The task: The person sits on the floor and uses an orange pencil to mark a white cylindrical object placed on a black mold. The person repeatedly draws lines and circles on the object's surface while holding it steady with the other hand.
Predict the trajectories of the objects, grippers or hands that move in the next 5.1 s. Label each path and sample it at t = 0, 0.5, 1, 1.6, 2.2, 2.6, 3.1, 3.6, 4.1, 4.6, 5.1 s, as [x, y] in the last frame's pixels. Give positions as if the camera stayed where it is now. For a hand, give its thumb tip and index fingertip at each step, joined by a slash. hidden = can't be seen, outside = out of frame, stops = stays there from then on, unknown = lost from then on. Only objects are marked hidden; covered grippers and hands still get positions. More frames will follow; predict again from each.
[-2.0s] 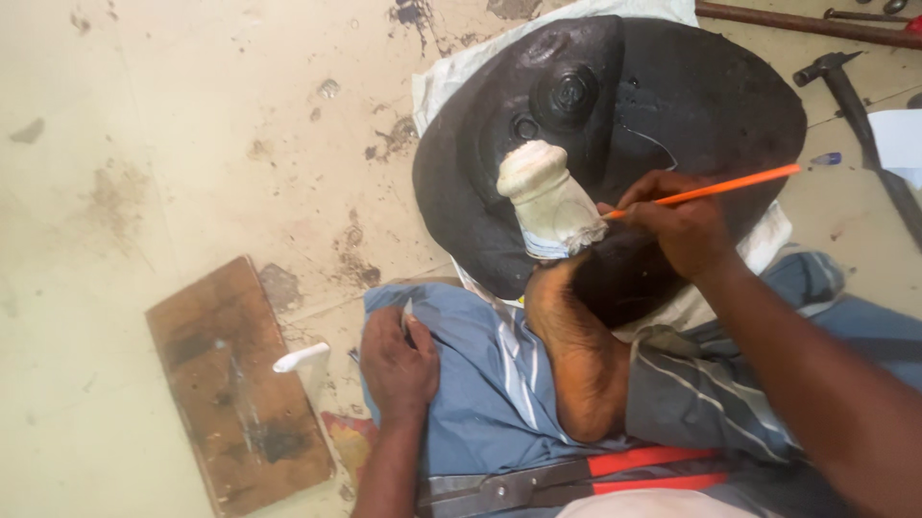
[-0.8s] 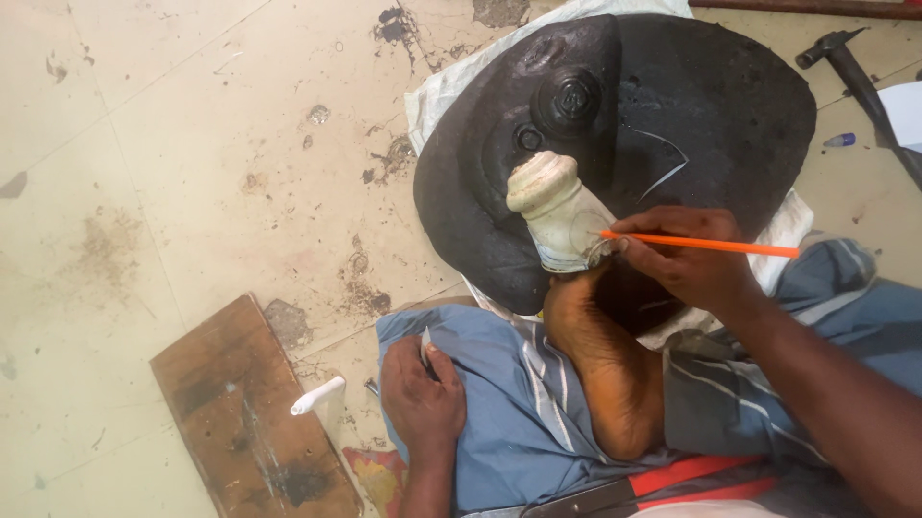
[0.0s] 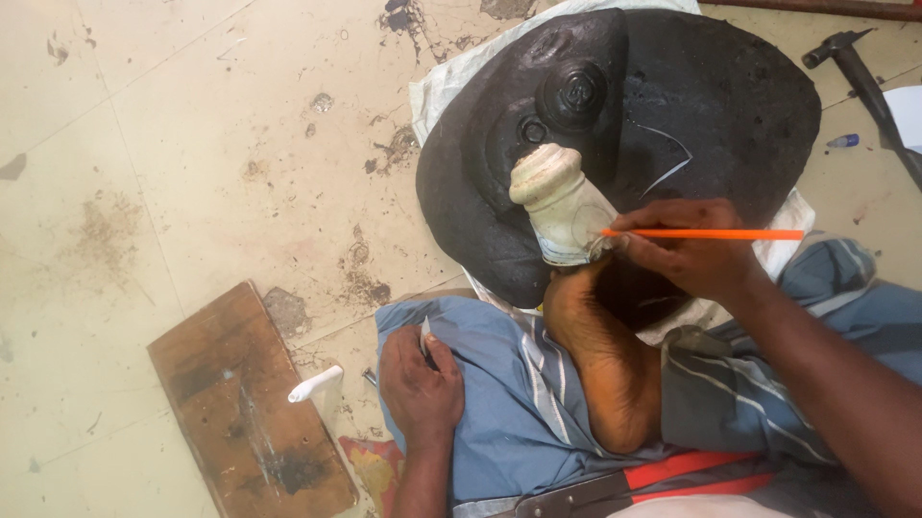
orange pencil: [700, 233] [700, 232] [698, 232] [707, 223] [695, 201] [696, 196] [710, 190] [708, 193] [706, 195] [696, 194] [706, 192]
right hand: [623, 241]/[618, 223] [626, 244]/[619, 226] [620, 236]/[617, 224] [628, 235]/[623, 226] [622, 220]/[615, 209] [620, 217]/[613, 206] [630, 213]/[623, 206] [629, 216]/[625, 210] [627, 220]/[622, 213] [616, 213]/[611, 201] [627, 216]/[622, 209]

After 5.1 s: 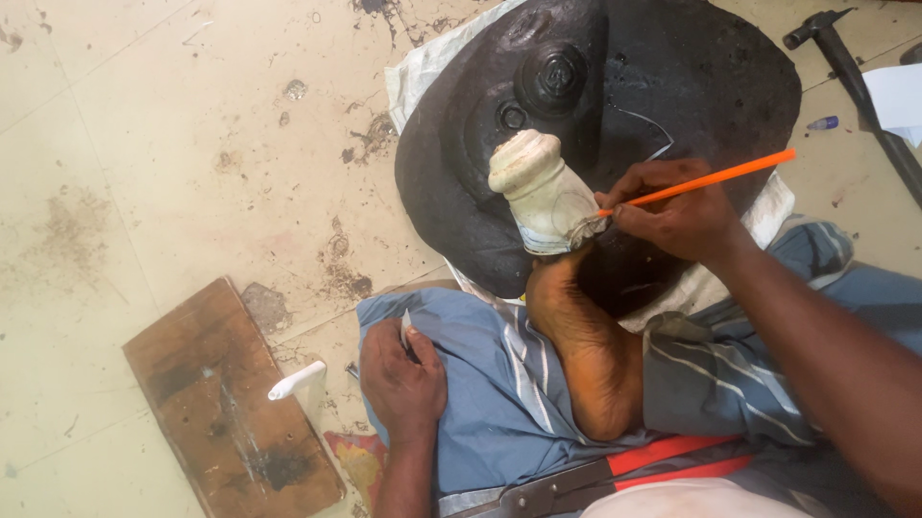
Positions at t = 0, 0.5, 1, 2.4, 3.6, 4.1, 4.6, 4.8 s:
orange pencil: [694, 184] [692, 183] [694, 181] [748, 215] [682, 269] [707, 299] [695, 353] [689, 354]
right hand: [616, 210]/[612, 203] [612, 206]/[608, 197] [617, 210]/[611, 202] [664, 212]/[655, 198] [654, 260]/[642, 243] [662, 291]/[667, 280] [646, 323]/[672, 312] [643, 325]/[659, 308]

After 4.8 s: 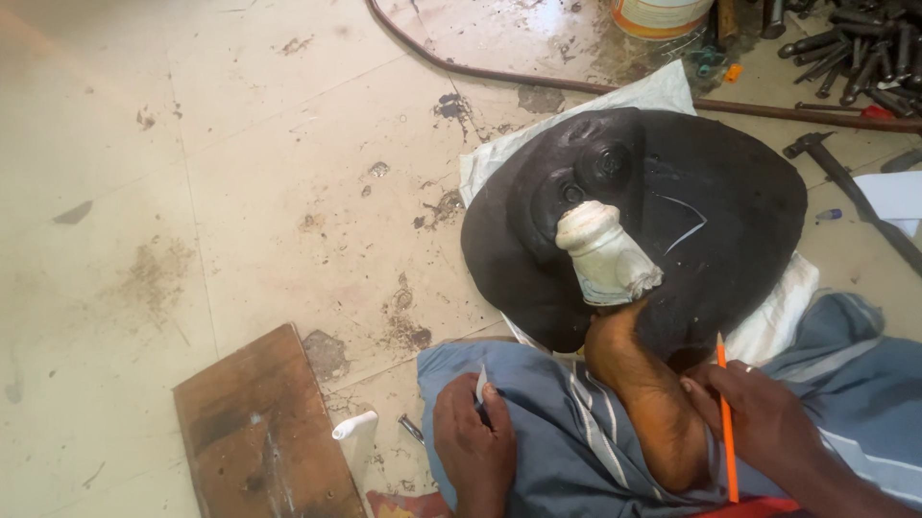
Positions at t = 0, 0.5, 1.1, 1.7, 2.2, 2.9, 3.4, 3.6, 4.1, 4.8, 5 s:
orange pencil: [726, 417] [716, 426] [721, 415] [686, 313] [686, 290] [815, 333] [847, 363] [863, 365] [848, 388] [684, 328] [677, 308]
white cylindrical workpiece: [605, 253] [605, 253] [605, 253] [605, 253] [636, 255] [739, 274] [748, 310] [736, 317] [712, 360] [597, 287] [598, 274]
small white paper template: [481, 381] [478, 387] [487, 390] [487, 384] [489, 384] [486, 362] [487, 368] [491, 372] [612, 311] [547, 217] [549, 211]
left hand: [486, 389]/[477, 379] [486, 391]/[479, 388] [492, 398]/[482, 399] [492, 389]/[485, 391] [495, 392]/[489, 400] [490, 371]/[483, 375] [495, 376]/[487, 385] [497, 379]/[488, 383] [593, 329]/[604, 304] [537, 218]/[539, 224] [547, 213]/[547, 217]
right hand: [681, 391]/[693, 376] [688, 408]/[678, 374] [688, 393]/[699, 384] [631, 321]/[679, 255] [627, 305]/[650, 244] [751, 353]/[719, 267] [800, 387]/[728, 304] [827, 362]/[743, 333] [813, 373]/[730, 357] [635, 338]/[627, 278] [636, 306]/[628, 261]

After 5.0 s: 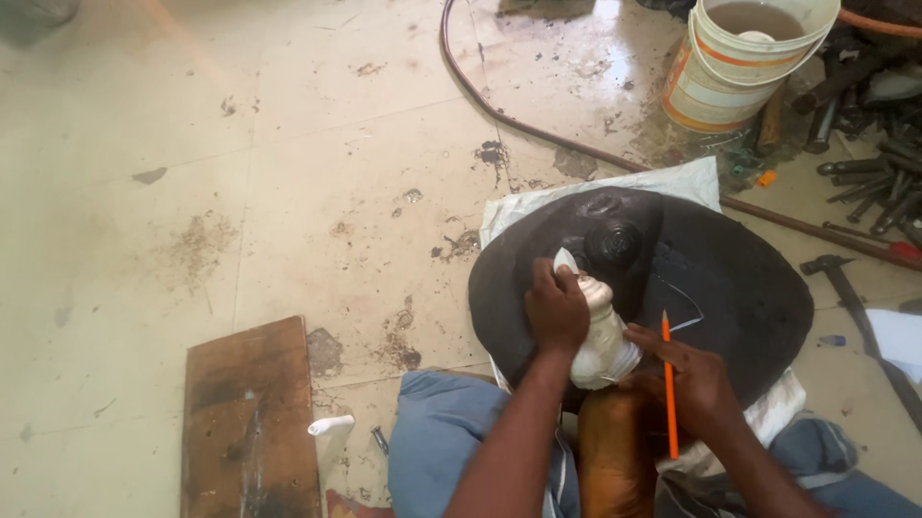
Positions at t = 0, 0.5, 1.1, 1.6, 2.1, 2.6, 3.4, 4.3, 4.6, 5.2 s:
orange pencil: [670, 386] [671, 362] [669, 365] [762, 405] [716, 408] stops
dark hammer: [869, 334] [869, 334] [869, 334] [869, 334] [873, 338] [802, 319] [678, 365] [675, 359] [685, 347] [677, 345]
small white paper template: [565, 262] [567, 274] [563, 288] [427, 341] [452, 383] [439, 375] stops
left hand: [562, 262]/[562, 266] [562, 280]/[563, 280] [560, 295]/[559, 296] [426, 368]/[426, 351] [453, 395]/[443, 378] [439, 386]/[433, 373] stops
right hand: [629, 373]/[630, 327] [620, 368]/[632, 317] [619, 357]/[641, 330] [789, 424]/[740, 377] [873, 390]/[888, 378] [802, 390]/[820, 336] [711, 426]/[700, 365] [701, 412]/[698, 364] [706, 407]/[704, 362] [699, 414]/[698, 365]

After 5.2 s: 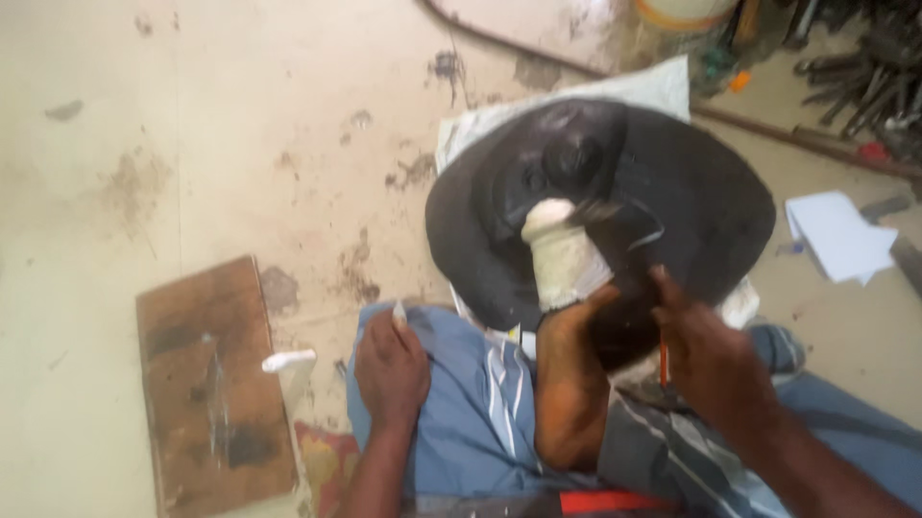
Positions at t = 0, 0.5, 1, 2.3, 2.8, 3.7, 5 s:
dark hammer: [638, 265] [634, 284] [627, 283] [682, 271] [667, 284] [712, 249] [668, 305]
small white paper template: [399, 312] [400, 320] [404, 312] [405, 310] [408, 317] [409, 310] [411, 334]
left hand: [401, 322]/[393, 313] [402, 320]/[396, 313] [405, 325]/[400, 318] [408, 326]/[402, 323] [410, 320]/[404, 318] [413, 323]/[407, 325] [414, 330]/[408, 331]
right hand: [656, 333]/[657, 284] [662, 326]/[659, 282] [657, 329]/[657, 300] [679, 332]/[676, 286] [672, 347]/[673, 295] [687, 323]/[685, 291] [675, 337]/[677, 309]

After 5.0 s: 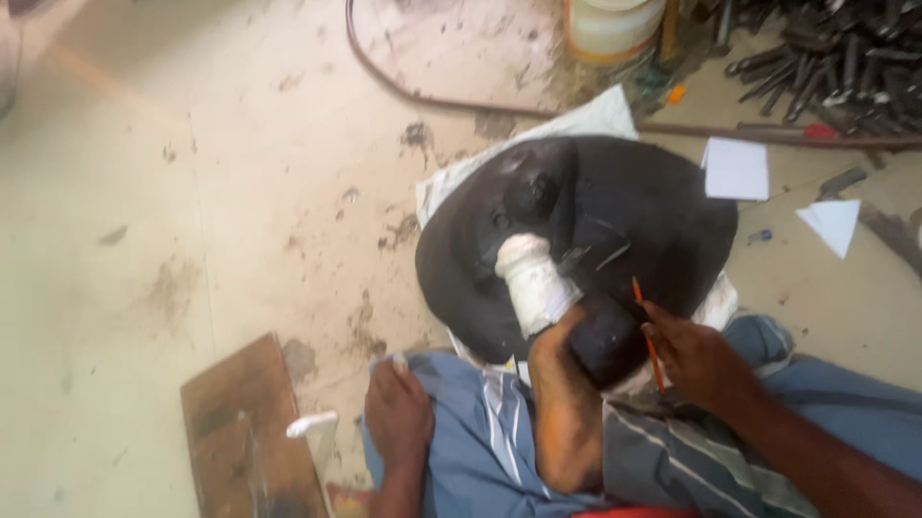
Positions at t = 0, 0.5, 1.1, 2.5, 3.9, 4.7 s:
orange pencil: [648, 334] [648, 334] [648, 334] [555, 232] [577, 229] [575, 233]
white cylindrical workpiece: [536, 283] [536, 283] [536, 283] [540, 242] [552, 243] [550, 244]
dark hammer: [617, 299] [621, 294] [645, 254] stops
small white paper template: [399, 361] [399, 357] [407, 344] [552, 265] [563, 258] [563, 255]
left hand: [401, 358]/[397, 359] [401, 355]/[398, 360] [408, 353]/[403, 344] [548, 262]/[556, 273] [554, 267]/[548, 266] [567, 270]/[560, 248]
right hand: [653, 330]/[653, 303] [655, 316]/[654, 289] [644, 323]/[647, 296] [570, 261]/[567, 232] [586, 264]/[582, 244] [585, 268]/[581, 249]

